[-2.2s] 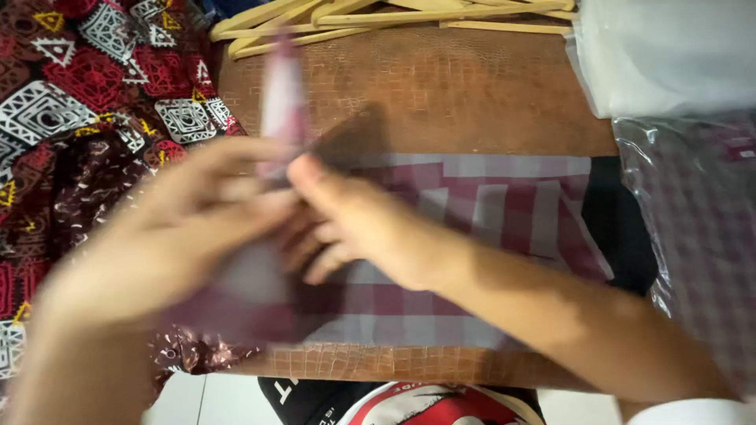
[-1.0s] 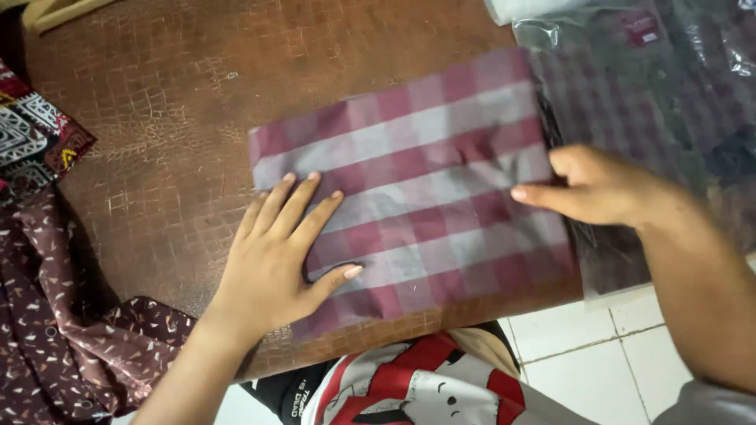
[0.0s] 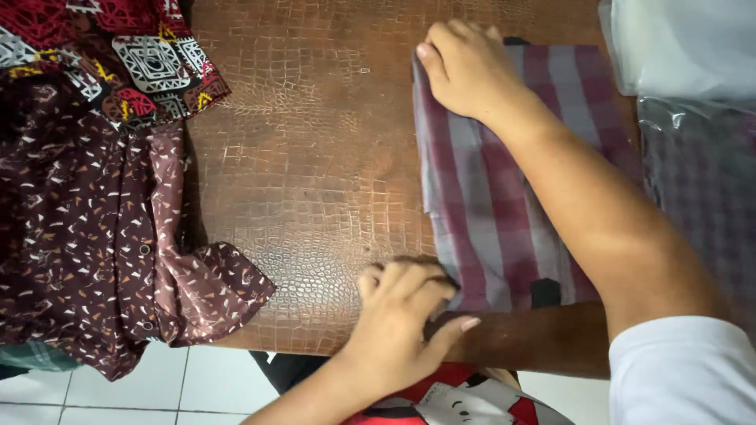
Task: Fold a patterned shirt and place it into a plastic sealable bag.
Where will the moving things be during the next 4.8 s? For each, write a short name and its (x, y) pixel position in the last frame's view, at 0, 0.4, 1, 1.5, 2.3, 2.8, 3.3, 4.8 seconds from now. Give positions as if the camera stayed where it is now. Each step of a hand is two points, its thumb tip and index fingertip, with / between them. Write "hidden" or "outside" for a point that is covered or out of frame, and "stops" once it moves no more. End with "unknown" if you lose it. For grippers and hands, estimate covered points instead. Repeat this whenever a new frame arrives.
maroon and grey plaid shirt: (526, 177) (512, 184) (519, 170) (509, 164) (500, 163) (489, 178) (512, 169) (501, 165)
left hand: (471, 324)/(454, 297) (424, 294)/(412, 301) (439, 118)/(398, 132) (440, 132)/(423, 152) (421, 121)/(411, 109) (403, 77)/(389, 32) (429, 85)/(420, 53) (442, 73)/(414, 36)
right hand: (427, 44)/(432, 52) (438, 36)/(445, 45) (582, 46)/(594, 38) (587, 68)/(587, 47) (587, 64)/(594, 38) (589, 61)/(598, 48) (554, 109)/(566, 68) (509, 123)/(523, 78)

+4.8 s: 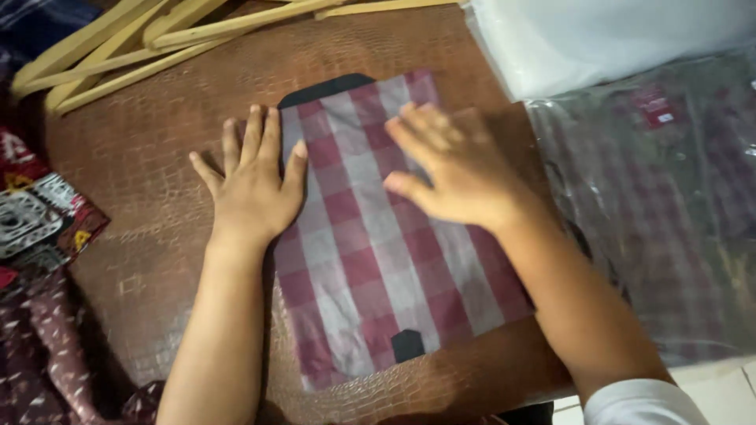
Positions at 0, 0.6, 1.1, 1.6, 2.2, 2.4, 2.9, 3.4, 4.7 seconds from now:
maroon and grey plaid shirt: (390, 230) (368, 217) (368, 217) (368, 217) (368, 217) (368, 217) (368, 217) (368, 217) (329, 237)
left hand: (302, 149)/(268, 114) (326, 162)/(301, 122) (327, 160)/(298, 116) (329, 152)/(305, 110) (370, 171)/(348, 123) (372, 180)/(353, 129) (372, 178)/(353, 127) (375, 178)/(356, 128) (200, 118)/(193, 102)
right hand: (389, 178)/(391, 122) (385, 225)/(375, 170) (372, 123)/(378, 75) (317, 413)/(275, 358) (365, 300)/(350, 238) (398, 327)/(385, 255) (558, 270)/(601, 211) (488, 312)/(499, 254) (280, 185)/(294, 130)

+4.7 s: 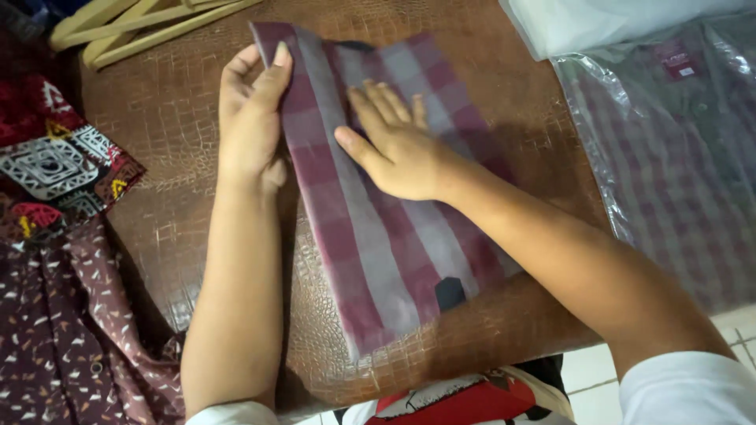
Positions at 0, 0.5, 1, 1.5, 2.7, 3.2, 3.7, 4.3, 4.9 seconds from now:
maroon and grey plaid shirt: (384, 189) (277, 172) (264, 159) (365, 159) (387, 176) stops
clear plastic zip bag: hidden hidden hidden hidden hidden hidden (591, 22) (305, 77) (271, 111)
left hand: (279, 58)/(265, 48) (84, 34)/outside (43, 137)/(56, 29) (121, 55)/(138, 12) (356, 125)/(341, 78) (357, 127)/(345, 79) (361, 123)/(344, 82) (223, 57)/(202, 14) (163, 78)/(160, 59)
right hand: (346, 130)/(353, 87) (336, 166)/(307, 158) (302, 201)/(261, 148) (440, 135)/(457, 132) (444, 131)/(458, 92) (596, 14)/(606, 33) (539, 31)/(529, 38) (375, 194)/(345, 197) (426, 112)/(444, 59)

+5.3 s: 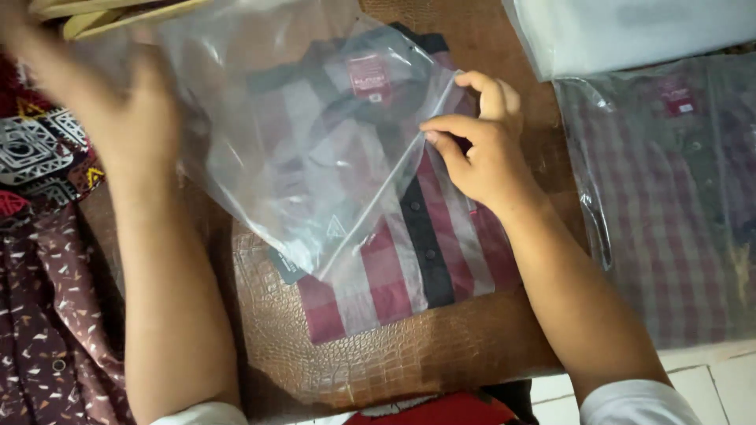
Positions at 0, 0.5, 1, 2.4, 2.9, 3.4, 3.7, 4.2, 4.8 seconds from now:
maroon and grey plaid shirt: (390, 189) (390, 189) (390, 189) (390, 189) (401, 173) (502, 204) (593, 197) (591, 201) (601, 245)
clear plastic zip bag: (289, 118) (286, 134) (313, 134) (271, 156) (314, 129) (256, 116) (296, 119) stops
left hand: (137, 53)/(40, 10) (406, 207)/(380, 175) (391, 180)/(374, 188) (233, 116)/(254, 71) (266, 108)/(225, 81) (225, 94)/(183, 80) (392, 160)/(387, 109) (454, 245)/(473, 216) (456, 325)/(505, 287)
right hand: (430, 141)/(427, 131) (427, 168)/(418, 174) (420, 173)/(425, 183) (473, 187)/(458, 187) (458, 154)/(473, 128) (545, 203)/(540, 131) (657, 186)/(648, 129) (595, 108)/(593, 119) (591, 180)/(564, 177)

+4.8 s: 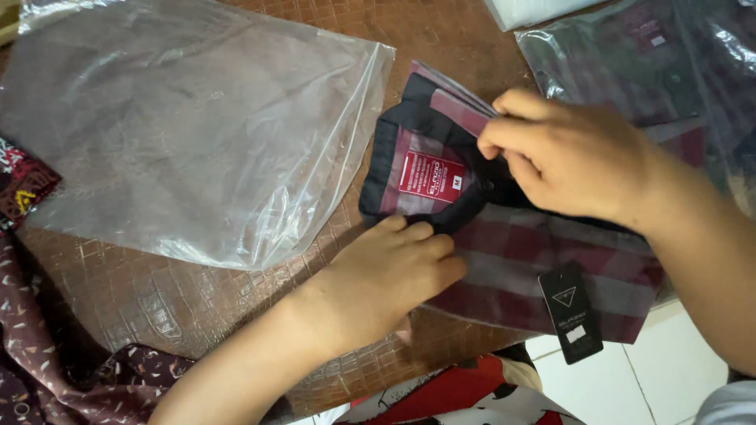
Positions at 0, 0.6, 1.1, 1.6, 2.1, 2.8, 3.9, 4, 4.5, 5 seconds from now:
maroon and grey plaid shirt: (537, 213) (497, 233) (511, 231) (504, 244) (482, 226) (465, 183) (392, 100) (375, 100) (360, 102) (366, 109)
clear plastic zip bag: (201, 124) (201, 124) (169, 146) (205, 165) (297, 139) (351, 94) (359, 98) (347, 104) (345, 105) (351, 110)
left hand: (412, 318)/(452, 271) (381, 244)/(408, 217) (314, 210)/(281, 180) (346, 180)/(334, 183) (452, 277)/(448, 228) (380, 135)/(445, 145) (392, 162)/(445, 151) (383, 159)/(436, 160) (394, 171)/(430, 155) (367, 166)/(415, 151)
right hand: (519, 149)/(494, 150) (471, 231)/(476, 217) (458, 239)/(474, 236) (480, 245)/(487, 240) (457, 200)/(448, 169) (433, 141)/(425, 129) (328, 103)/(316, 44) (336, 147)/(304, 94) (276, 100)/(264, 48) (295, 79)/(283, 26)

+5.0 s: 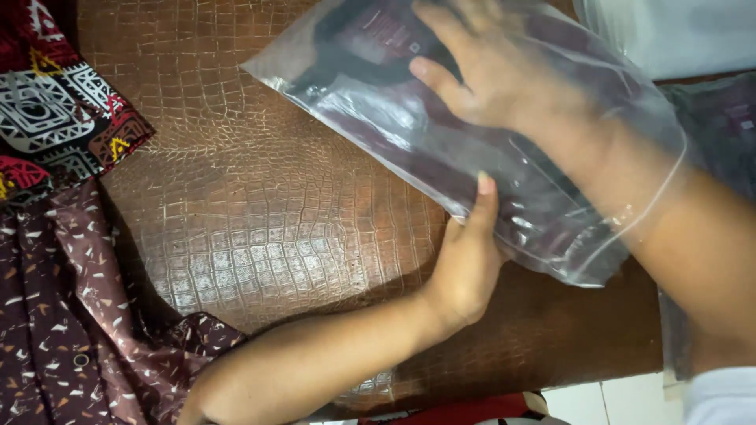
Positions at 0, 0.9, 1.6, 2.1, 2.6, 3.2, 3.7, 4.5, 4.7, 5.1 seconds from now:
maroon and grey plaid shirt: (478, 118) (516, 112) (441, 93) (451, 108) (456, 100) stops
clear plastic zip bag: (472, 118) (510, 118) (444, 107) (453, 120) (460, 114) stops
left hand: (483, 182)/(523, 176) (483, 145)/(506, 138) (346, 111)/(332, 134) (352, 124)/(334, 153) (374, 97)/(345, 42) (378, 97)/(362, 44) (387, 88)/(371, 38) (392, 86)/(372, 36) (393, 87)/(373, 38) (391, 91)/(371, 43)
right hand: (418, 69)/(419, 10) (517, 153)/(500, 104) (444, 123)/(444, 73) (444, 234)/(446, 156) (427, 369)/(413, 297) (575, 306)/(590, 276) (671, 272)/(693, 237) (687, 327)/(698, 307) (706, 372)/(710, 327) (705, 368)/(693, 330)

